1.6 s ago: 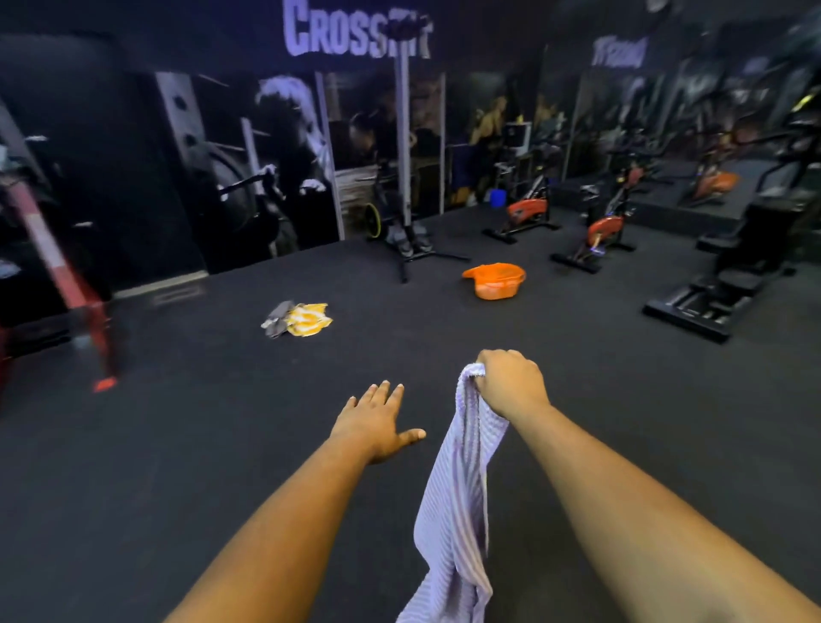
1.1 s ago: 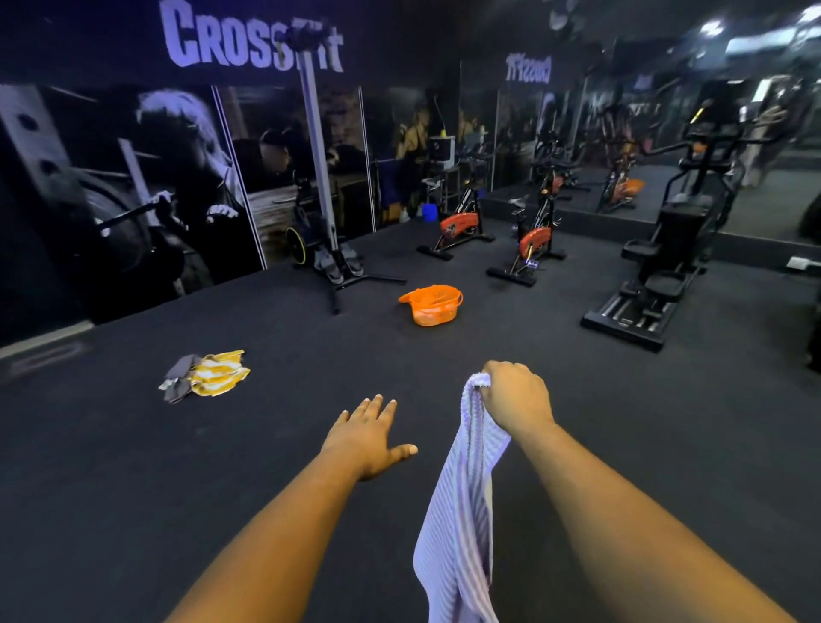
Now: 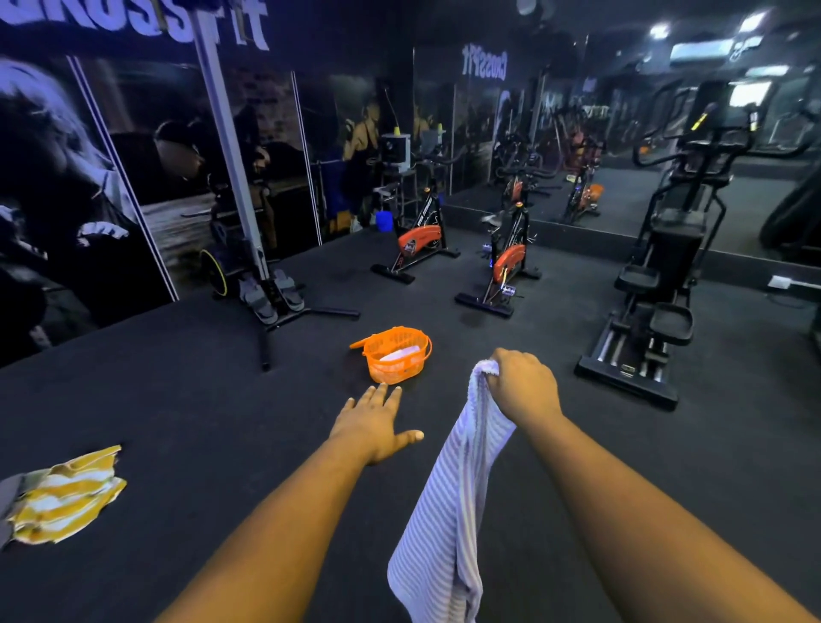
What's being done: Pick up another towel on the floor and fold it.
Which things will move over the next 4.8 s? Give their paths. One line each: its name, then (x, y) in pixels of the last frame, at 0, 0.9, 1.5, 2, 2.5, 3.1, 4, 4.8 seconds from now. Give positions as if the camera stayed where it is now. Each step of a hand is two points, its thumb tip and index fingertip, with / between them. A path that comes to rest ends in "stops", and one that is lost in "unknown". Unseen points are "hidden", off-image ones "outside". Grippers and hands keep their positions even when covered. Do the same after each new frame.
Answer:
purple and white striped towel: (448, 501) (440, 303) (447, 263) (443, 244) (436, 234) (433, 238) stops
left hand: (420, 428)/(395, 381) (420, 268)/(407, 256) (437, 231)/(434, 235) (415, 215)/(417, 217) (413, 196)/(414, 198) (426, 214)/(421, 218) (427, 201)/(420, 202) (427, 229)/(424, 238)
right hand: (497, 372)/(499, 372) (455, 248)/(454, 249) (442, 226)/(440, 220) (444, 219)/(449, 219) (434, 229)/(438, 226) (420, 205)/(424, 208) (422, 182)/(419, 185) (421, 186)/(419, 190)

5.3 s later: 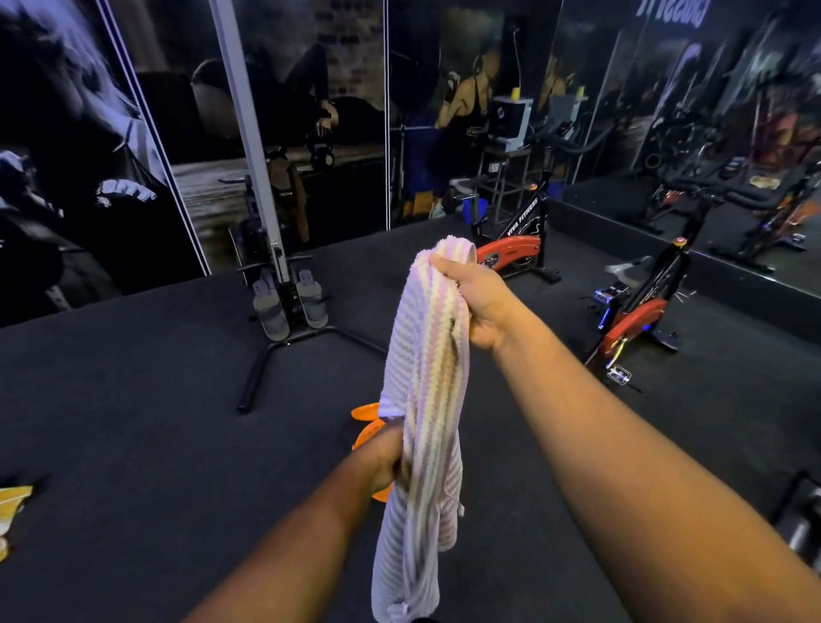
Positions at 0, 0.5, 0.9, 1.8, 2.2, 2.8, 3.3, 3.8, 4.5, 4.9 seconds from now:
purple and white striped towel: (423, 424) (423, 470) (416, 412) (418, 457) (419, 441) (424, 436) (400, 457) (394, 448) (402, 441) (395, 473)
left hand: (440, 419)/(436, 432) (423, 342)/(429, 344) (408, 403)/(424, 410) (401, 321)/(407, 328) (406, 415)/(397, 418) (367, 359)/(377, 358) (255, 361)/(266, 364) (240, 361)/(253, 383) (223, 377)/(226, 392) (210, 378)/(200, 392)
right hand: (427, 267)/(424, 272) (421, 368)/(419, 378) (441, 318)/(431, 323) (417, 378)/(417, 368) (424, 358)/(425, 351) (436, 366)/(461, 380) (529, 359)/(543, 352) (521, 363)/(528, 375) (541, 362)/(548, 346) (579, 376)/(580, 374)

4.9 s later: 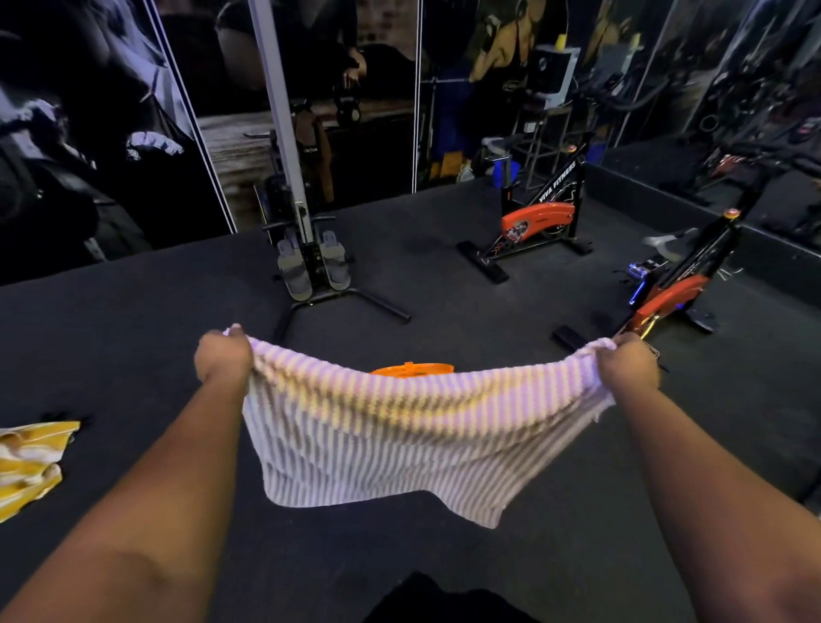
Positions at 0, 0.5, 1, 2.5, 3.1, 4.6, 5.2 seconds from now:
purple and white striped towel: (413, 434) (426, 442) (418, 426) (400, 432) (393, 404) (404, 447) (405, 355)
left hand: (235, 331)/(225, 345) (281, 369)/(284, 357) (271, 334)/(271, 347) (389, 318)/(396, 311) (286, 294)/(297, 289) (420, 341)/(410, 335) (380, 306)/(382, 295)
right hand: (610, 350)/(611, 348) (561, 360)/(555, 350) (566, 331)/(567, 334) (415, 405)/(421, 401) (513, 325)/(524, 321) (433, 329)/(405, 326) (435, 288)/(439, 269)

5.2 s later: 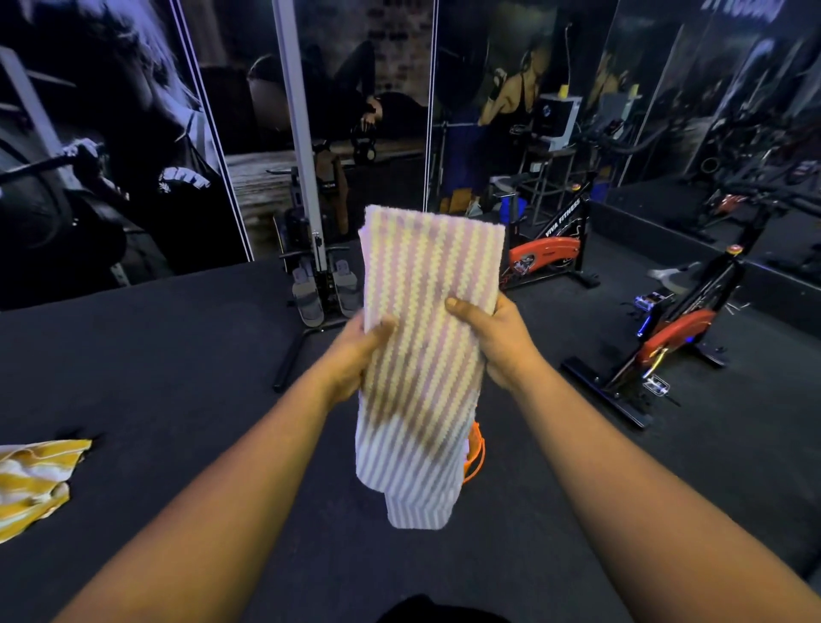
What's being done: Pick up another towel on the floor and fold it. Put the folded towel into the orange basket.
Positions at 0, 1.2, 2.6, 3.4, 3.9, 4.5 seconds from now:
purple and white striped towel: (421, 366) (470, 417) (430, 383) (425, 430) (426, 446) (426, 448)
left hand: (401, 318)/(400, 311) (462, 398)/(440, 331) (408, 377)/(404, 388) (416, 439)/(408, 424) (421, 471)/(414, 441) (415, 475)/(414, 443)
right hand: (449, 304)/(453, 288) (472, 385)/(469, 361) (454, 378)/(458, 378) (427, 439)/(431, 424) (431, 466)/(437, 438) (438, 472)/(436, 442)

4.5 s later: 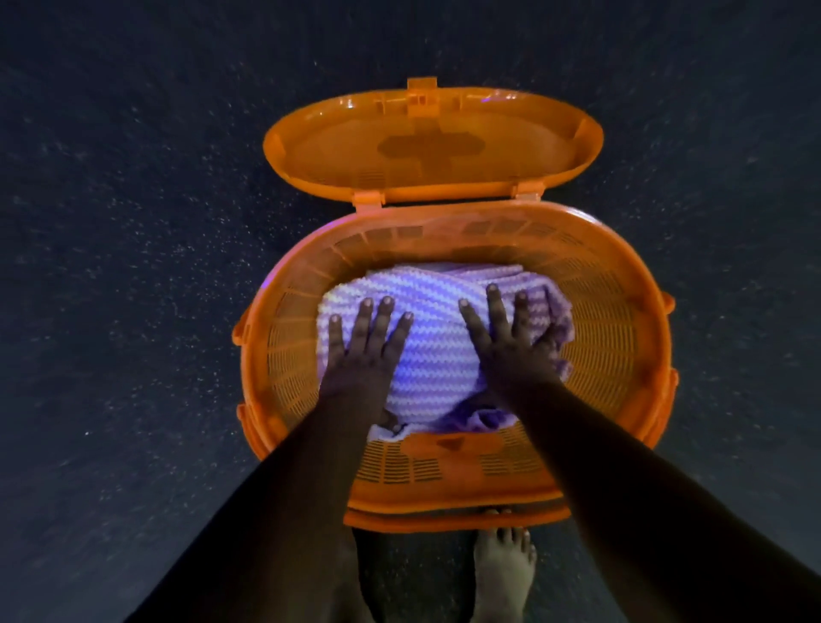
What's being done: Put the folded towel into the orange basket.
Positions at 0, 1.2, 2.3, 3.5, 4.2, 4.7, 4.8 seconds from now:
purple and white striped towel: (439, 349) (467, 341) stops

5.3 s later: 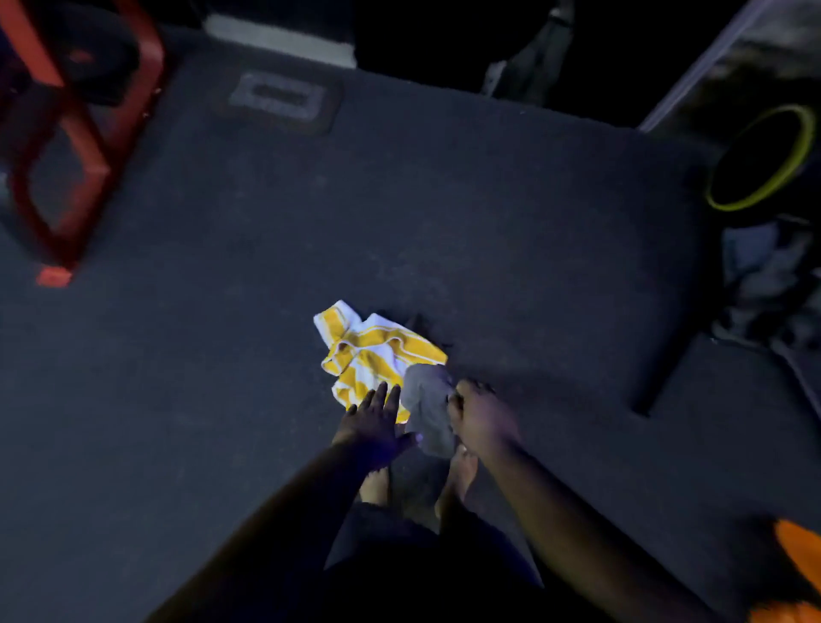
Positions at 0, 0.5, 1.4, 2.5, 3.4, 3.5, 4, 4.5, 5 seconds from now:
small grey towel: (430, 407) outside outside outside hidden hidden outside outside outside
left hand: (422, 432)/(394, 381) outside/(686, 577) outside outside outside outside unknown
right hand: (455, 395)/(459, 390) outside outside outside unknown

